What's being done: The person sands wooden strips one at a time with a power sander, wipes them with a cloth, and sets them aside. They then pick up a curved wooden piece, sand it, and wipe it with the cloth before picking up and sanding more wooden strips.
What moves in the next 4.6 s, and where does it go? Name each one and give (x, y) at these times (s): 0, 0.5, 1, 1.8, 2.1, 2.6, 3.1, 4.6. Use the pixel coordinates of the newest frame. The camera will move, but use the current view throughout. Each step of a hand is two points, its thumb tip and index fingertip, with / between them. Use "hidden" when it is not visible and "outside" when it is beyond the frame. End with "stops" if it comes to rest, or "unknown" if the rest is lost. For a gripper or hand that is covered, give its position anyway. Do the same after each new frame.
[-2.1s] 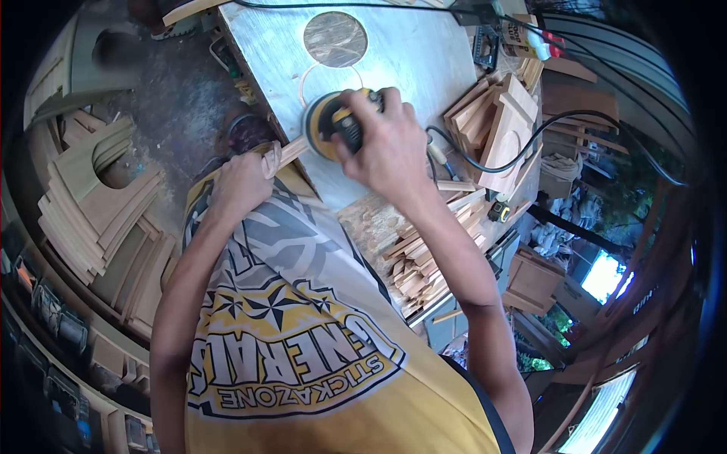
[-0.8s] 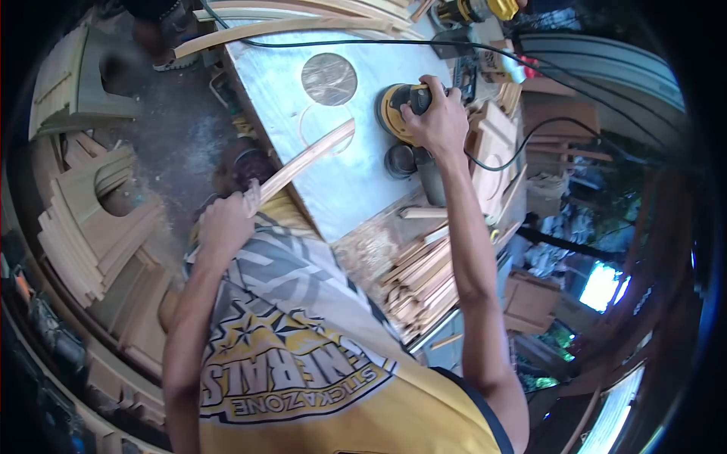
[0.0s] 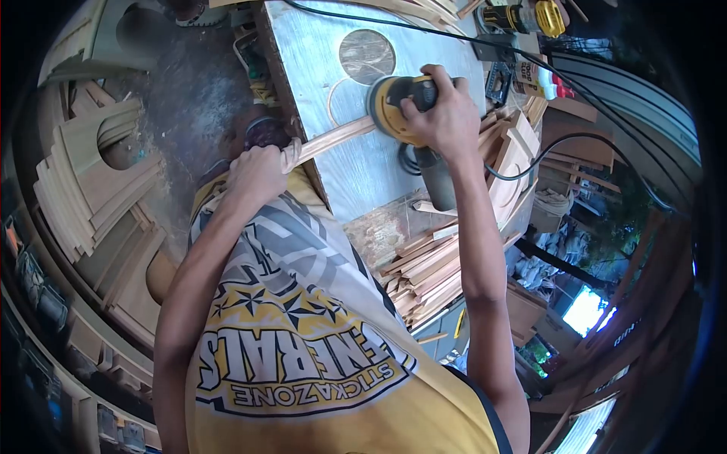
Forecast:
yellow and black orbital sander: (404, 107) (390, 121) (398, 123) (428, 94) (424, 93) (422, 90) (427, 113) (427, 113)
pale wooden strip: (336, 136) (339, 144) (324, 154) (257, 50) outside outside stops
curved golden wooden strip: hidden hidden hidden hidden hidden outside outside (329, 83)
small whitish cloth: (291, 153) (289, 153) (275, 166) (209, 124) outside outside outside (333, 110)
left hand: (276, 168)/(271, 163) (277, 165)/(273, 162) (265, 175)/(259, 172) (236, 121)/(224, 96) outside outside outside (329, 122)/(324, 116)
right hand: (408, 97)/(425, 69) (392, 119)/(407, 86) (405, 120)/(425, 94) (442, 83)/(469, 68) (447, 91)/(473, 75) (446, 91)/(473, 79) (483, 61)/(503, 62) (344, 101)/(351, 98)

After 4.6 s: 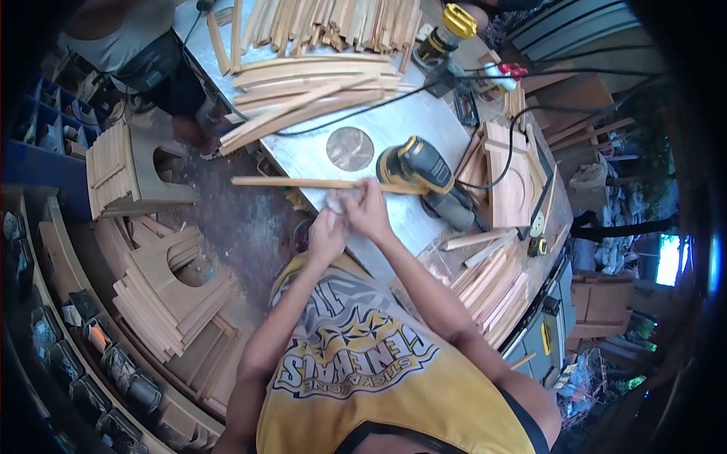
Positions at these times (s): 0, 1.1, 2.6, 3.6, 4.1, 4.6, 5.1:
yellow and black orbital sander: (416, 166) (416, 166) (401, 172) (374, 232) (365, 227) (377, 218) (404, 212)
curved golden wooden strip: (327, 184) (366, 117) (350, 186) (341, 242) (336, 244) (341, 242) (362, 244)
small whitish cloth: (340, 201) (300, 194) (301, 244) (322, 247) (320, 243) (317, 250) (322, 259)
left hand: (340, 211)/(337, 207) (310, 209)/(300, 188) (318, 258)/(308, 255) (315, 254)/(309, 253) (310, 248)/(306, 248) (332, 254)/(308, 255) (320, 267)/(310, 259)
right hand: (343, 192)/(347, 187) (343, 169)/(323, 167) (407, 182)/(403, 143) (370, 240)/(362, 209) (365, 233)/(355, 202) (377, 221)/(370, 190) (400, 212)/(403, 179)

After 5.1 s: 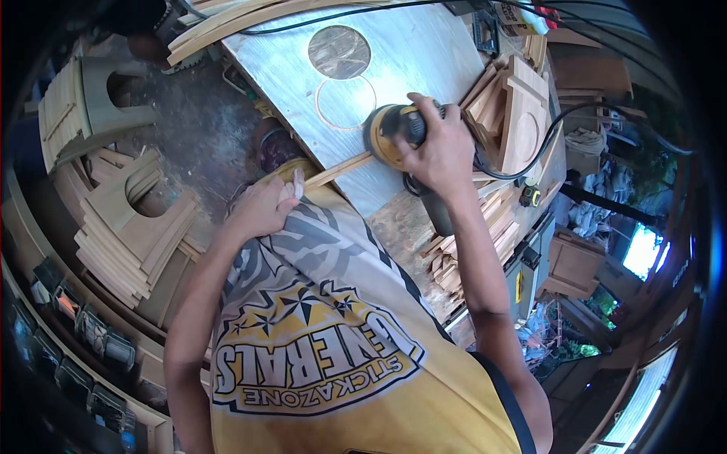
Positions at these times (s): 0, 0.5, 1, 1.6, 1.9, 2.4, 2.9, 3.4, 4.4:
yellow and black orbital sander: (399, 134) (425, 132) (443, 93) (341, 90) (351, 88) (445, 73) (332, 110) (308, 109) (356, 120)
curved golden wooden strip: (344, 168) (343, 167) (307, 124) (291, 146) (301, 143) (310, 131) (298, 150) (301, 152) (336, 159)
small whitish cloth: (294, 185) (285, 195) (248, 198) (255, 191) (259, 192) (253, 203) (269, 187) (268, 189) (293, 180)
left hand: (292, 196)/(280, 184) (289, 200)/(281, 199) (261, 199)/(248, 203) (261, 203)/(253, 201) (263, 204)/(257, 202) (260, 212)/(252, 210) (270, 198)/(265, 199) (270, 203)/(263, 203) (280, 196)/(273, 193)
right hand: (401, 137)/(411, 96) (416, 140)/(424, 96) (436, 89)/(454, 44) (346, 94)/(337, 47) (360, 88)/(352, 40) (444, 61)/(458, 23) (349, 107)/(328, 61) (332, 107)/(310, 60) (373, 119)/(373, 77)

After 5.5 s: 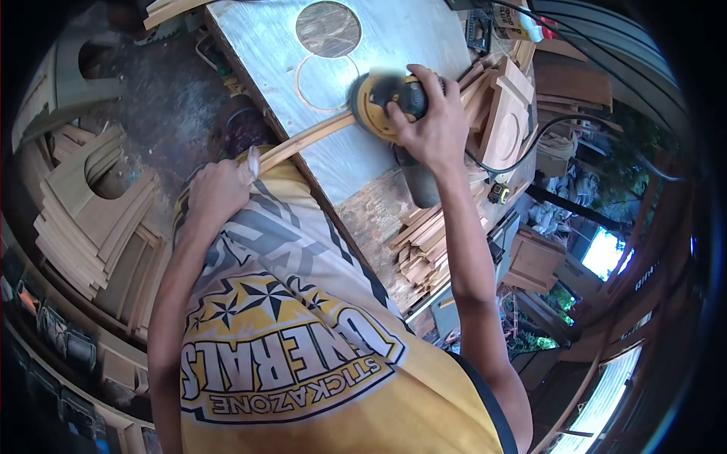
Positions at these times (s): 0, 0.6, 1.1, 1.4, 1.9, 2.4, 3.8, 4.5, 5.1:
yellow and black orbital sander: (392, 103) (372, 100) (390, 102) (331, 122) (316, 121) (294, 124) (401, 55) (401, 66) (374, 52)
curved golden wooden strip: (317, 133) (306, 138) (299, 129) (280, 137) (332, 77) (367, 66) (250, 93) (265, 95) (274, 111)
small whitish cloth: (251, 163) (242, 165) (229, 168) (244, 156) (258, 136) (263, 141) (118, 240) (119, 230) (212, 175)
left hand: (244, 173)/(235, 175) (237, 173)/(228, 175) (221, 178)/(215, 178) (240, 174)/(231, 166) (251, 159)/(243, 152) (251, 163)/(245, 155) (131, 239)/(121, 221) (134, 228)/(121, 202) (212, 177)/(204, 185)
right hand: (395, 103)/(409, 65) (376, 103)/(388, 64) (393, 99)/(410, 61) (338, 131)/(336, 91) (326, 135)/(316, 94) (306, 143)/(289, 108) (391, 45)/(421, 19) (398, 51)/(422, 24) (373, 46)/(391, 5)

